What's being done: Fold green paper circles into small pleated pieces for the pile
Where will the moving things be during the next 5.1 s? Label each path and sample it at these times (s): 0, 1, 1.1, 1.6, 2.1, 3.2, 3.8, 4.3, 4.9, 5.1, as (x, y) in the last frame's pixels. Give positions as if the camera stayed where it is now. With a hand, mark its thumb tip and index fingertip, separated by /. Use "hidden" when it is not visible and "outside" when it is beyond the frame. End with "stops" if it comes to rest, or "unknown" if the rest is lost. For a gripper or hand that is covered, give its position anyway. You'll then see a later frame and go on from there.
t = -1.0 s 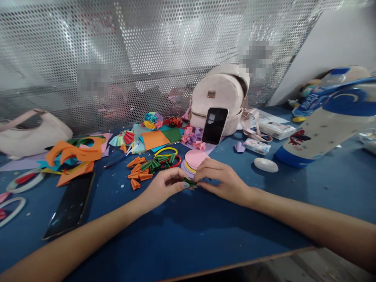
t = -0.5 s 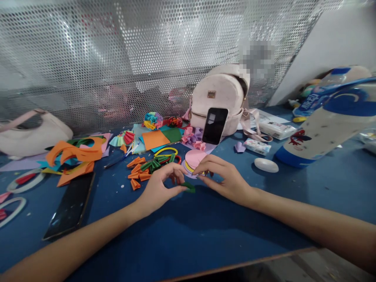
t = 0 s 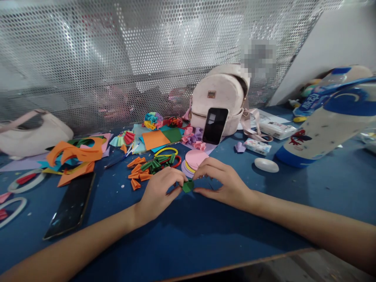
folded green paper circle: (188, 186) (192, 179) (192, 179) (194, 182) (190, 183) (191, 188) (192, 193) (191, 197) stops
left hand: (181, 182)/(183, 190) (182, 179)/(184, 183) (183, 180)/(187, 183) (190, 183)/(191, 187) (184, 180)/(186, 181) (185, 180)/(189, 190) (188, 186)/(188, 193) (189, 185)/(186, 194) (189, 192)/(184, 196) (187, 194)/(184, 197)
right hand: (194, 186)/(195, 180) (202, 176)/(206, 186) (202, 176)/(206, 185) (199, 180)/(203, 188) (199, 174)/(192, 162) (193, 178)/(203, 179) (193, 182)/(204, 185) (192, 179)/(197, 182) (190, 188)/(193, 190) (190, 190)/(192, 191)

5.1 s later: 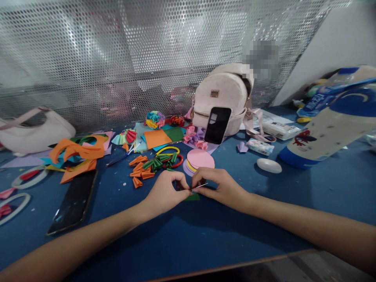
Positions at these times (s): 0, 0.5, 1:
right hand: (192, 189)/(195, 190) (197, 183)/(197, 189) (199, 178)/(202, 185)

